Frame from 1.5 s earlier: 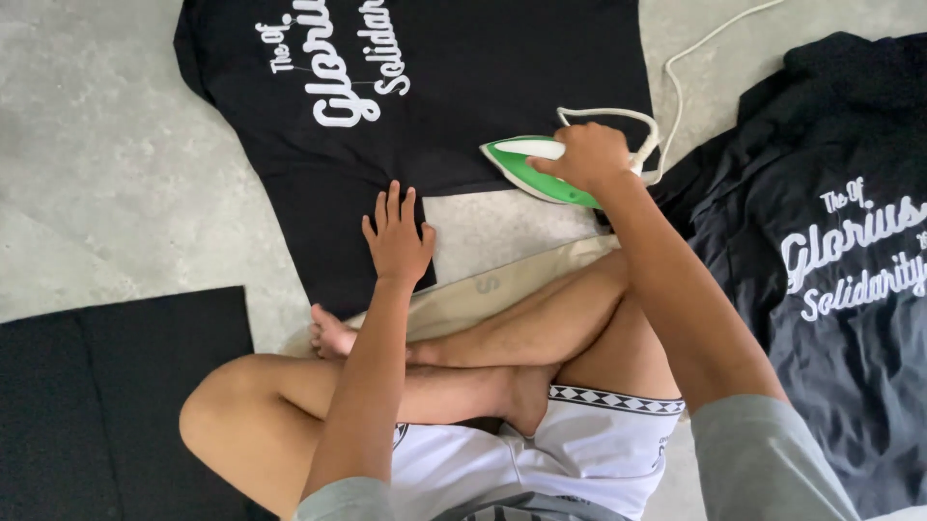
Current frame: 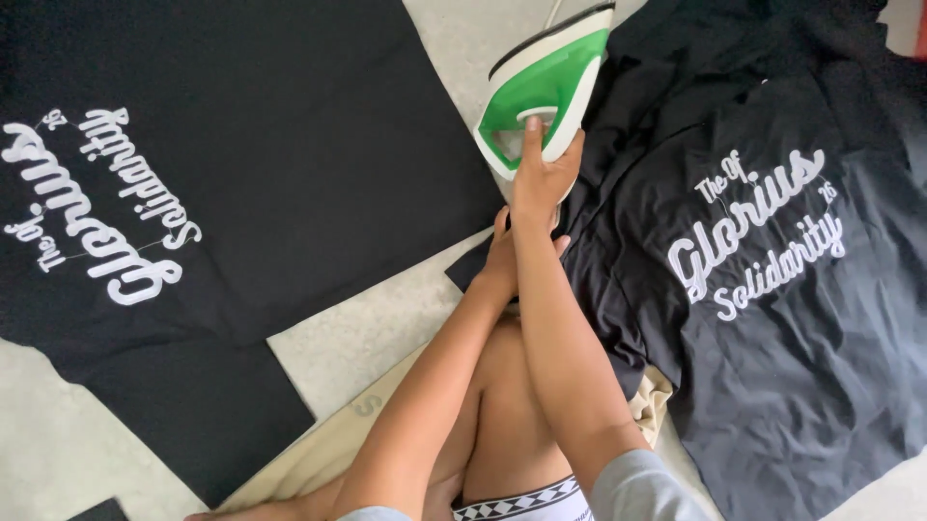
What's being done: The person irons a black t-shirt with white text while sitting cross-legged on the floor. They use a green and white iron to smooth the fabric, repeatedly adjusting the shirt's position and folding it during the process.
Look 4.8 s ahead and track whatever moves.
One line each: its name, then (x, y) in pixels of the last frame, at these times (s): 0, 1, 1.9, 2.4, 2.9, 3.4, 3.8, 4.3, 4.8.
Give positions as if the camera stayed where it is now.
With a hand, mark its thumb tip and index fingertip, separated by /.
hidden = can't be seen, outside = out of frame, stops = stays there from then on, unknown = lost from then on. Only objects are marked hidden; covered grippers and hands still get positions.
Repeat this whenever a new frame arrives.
black t-shirt with white text: (232, 174) (232, 174) (229, 195) (222, 235) (244, 212) (252, 226) (250, 218) (252, 209) (260, 202)
left hand: (552, 249)/(549, 225) (136, 409)/(119, 412) (89, 455)/(109, 446) (99, 519)/(112, 512) (217, 443)/(203, 417) (227, 426)/(206, 400) (229, 419)/(208, 398) (203, 416)/(180, 402) (131, 427)/(146, 433)
right hand: (533, 116)/(544, 134) (311, 368)/(322, 336) (265, 442)/(271, 434) (267, 508)/(283, 500) (460, 286)/(453, 256) (475, 297)/(465, 285) (527, 262)/(540, 250) (510, 238)/(524, 238) (506, 234)/(520, 227)

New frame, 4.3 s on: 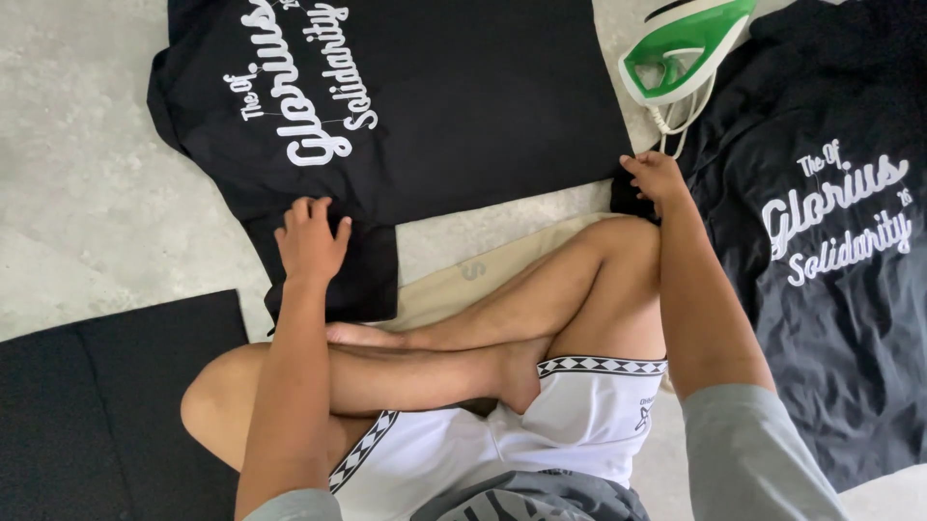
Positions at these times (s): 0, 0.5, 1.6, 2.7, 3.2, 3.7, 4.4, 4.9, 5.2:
black t-shirt with white text: (394, 90) (391, 93) (323, 77) (272, 59) (295, 67) (360, 87) (381, 85) (393, 81) (397, 81)
left hand: (345, 220)/(326, 205) (255, 233)/(260, 246) (228, 201)/(223, 221) (192, 236)/(198, 239) (217, 234)/(222, 238) (241, 226)/(224, 232) (424, 237)/(416, 213) (484, 214)/(472, 210) (489, 221)/(475, 215)
right hand: (621, 159)/(629, 166) (619, 154)/(628, 155) (287, 152)/(271, 120) (184, 6)/(175, 21) (303, 102)/(294, 63) (497, 165)/(509, 119) (604, 155)/(624, 151) (620, 147)/(621, 150) (627, 163)/(630, 162)

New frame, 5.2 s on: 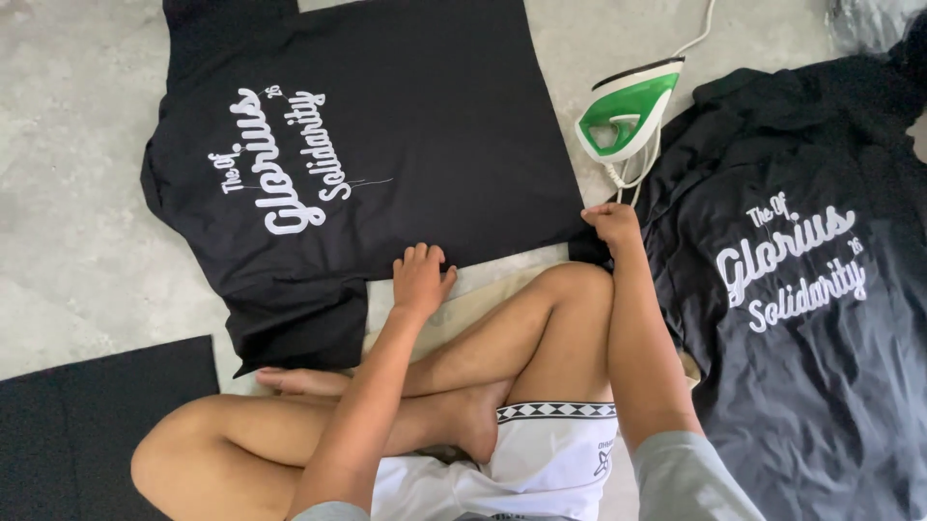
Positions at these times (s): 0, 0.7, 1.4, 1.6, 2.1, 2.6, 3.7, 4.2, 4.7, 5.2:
green and white iron: (626, 113) (622, 106) (426, 221) (459, 221) (490, 214) (506, 210) (511, 239) (537, 197) (527, 178) (520, 155)
black t-shirt with white text: (365, 145) (358, 144) (358, 154) (355, 159) (358, 177) (353, 165) (358, 177) (356, 170) (356, 160) (358, 142)
left hand: (452, 270)/(439, 264) (514, 265)/(519, 244) (380, 281)/(375, 284) (384, 281)/(376, 284) (385, 283)/(379, 282) (387, 282)/(380, 279) (392, 278)/(383, 279) (392, 279)/(383, 279) (389, 273)/(380, 273) (389, 275)/(378, 273)
right hand: (586, 215)/(590, 214) (622, 131)/(648, 123) (404, 233)/(400, 214) (418, 228)/(440, 216) (451, 221)/(475, 205) (469, 216)/(491, 197) (481, 258)/(500, 235) (501, 188)/(533, 176) (492, 172)/(521, 157) (486, 150)/(518, 132)

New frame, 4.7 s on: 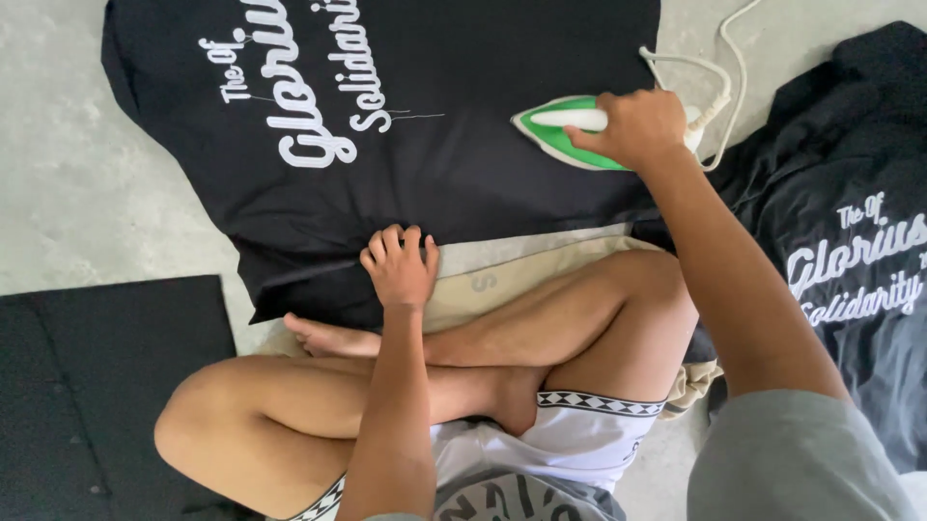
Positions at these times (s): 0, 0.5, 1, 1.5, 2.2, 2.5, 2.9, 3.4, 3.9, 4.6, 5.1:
green and white iron: (597, 133) (597, 97) (592, 88) (594, 81) (578, 89) (519, 106) (535, 111) (495, 102) (557, 106) (542, 148) (546, 133)
black t-shirt with white text: (398, 87) (400, 57) (406, 54) (398, 47) (405, 49) (403, 57) (405, 69) (398, 66) (398, 77) (396, 82) (396, 90)
right hand: (569, 132)/(605, 114) (568, 100)/(613, 82) (561, 104)/(597, 78) (558, 86)/(601, 76) (544, 109)/(578, 80) (483, 120)/(522, 94) (499, 119)/(538, 95) (458, 111)/(501, 85) (524, 100)/(568, 86) (510, 161)/(546, 139) (512, 139)/(546, 117)

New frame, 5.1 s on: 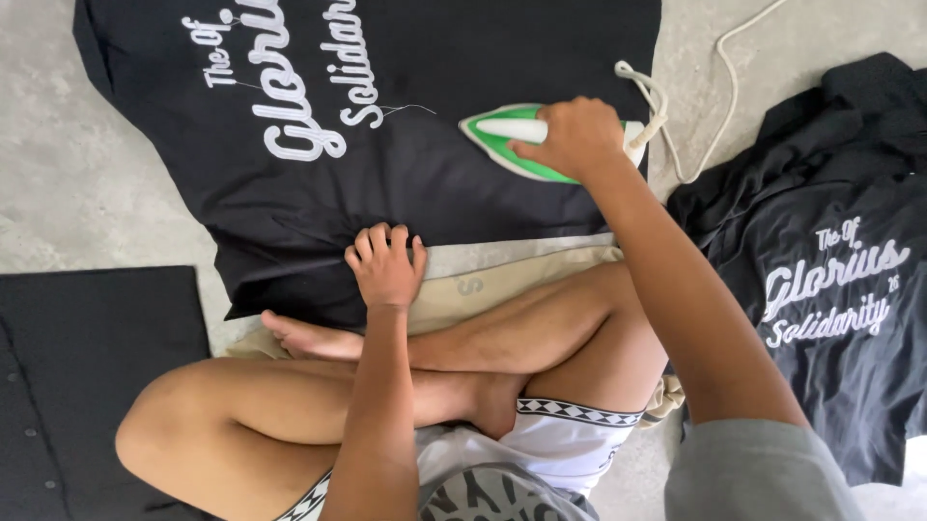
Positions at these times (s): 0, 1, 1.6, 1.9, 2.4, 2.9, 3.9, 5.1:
green and white iron: (542, 142) (530, 152) (507, 150) (503, 162) (505, 157) (559, 199) (532, 240) (501, 217)
black t-shirt with white text: (391, 90) (397, 73) (392, 71) (395, 84) (395, 91) (392, 104) (392, 129) (360, 103)
left hand: (415, 239)/(402, 238) (414, 239)/(401, 238) (413, 240)/(399, 238) (413, 240)/(399, 238) (415, 240)/(400, 236) (414, 242)/(401, 242) (403, 255)/(395, 254) (356, 247)/(364, 251)
right hand: (508, 147)/(542, 126) (494, 167)/(535, 146) (469, 169)/(511, 144) (468, 188)/(506, 156) (472, 186)/(510, 153) (529, 223)/(559, 195) (502, 262)/(529, 227) (466, 233)/(507, 206)

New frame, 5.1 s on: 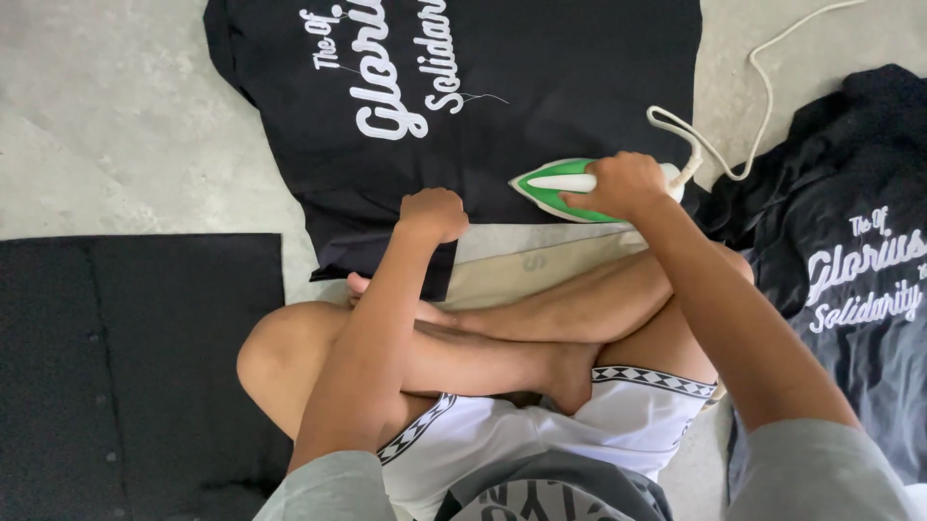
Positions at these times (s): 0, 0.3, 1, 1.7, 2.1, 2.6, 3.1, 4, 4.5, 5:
green and white iron: (588, 188) (537, 172) (565, 158) (553, 147) (551, 137) (550, 115) (547, 122) (562, 102) (612, 131) (529, 130)
black t-shirt with white text: (471, 84) (468, 86) (465, 78) (470, 50) (473, 46) (468, 55) (469, 56) (462, 66) stops
left hand: (453, 215)/(454, 224) (453, 215)/(456, 217) (457, 215)/(455, 211) (459, 212)/(453, 210) (460, 210)/(453, 209) (446, 185)/(442, 140) (452, 199)/(418, 135) stops
right hand: (559, 201)/(590, 182) (507, 188)/(539, 163) (536, 172)/(568, 153) (527, 171)/(556, 147) (524, 151)/(557, 130) (511, 101)/(555, 98) (512, 121)/(551, 110) (526, 89)/(568, 85) (587, 125)/(622, 121) (499, 138)/(532, 123)

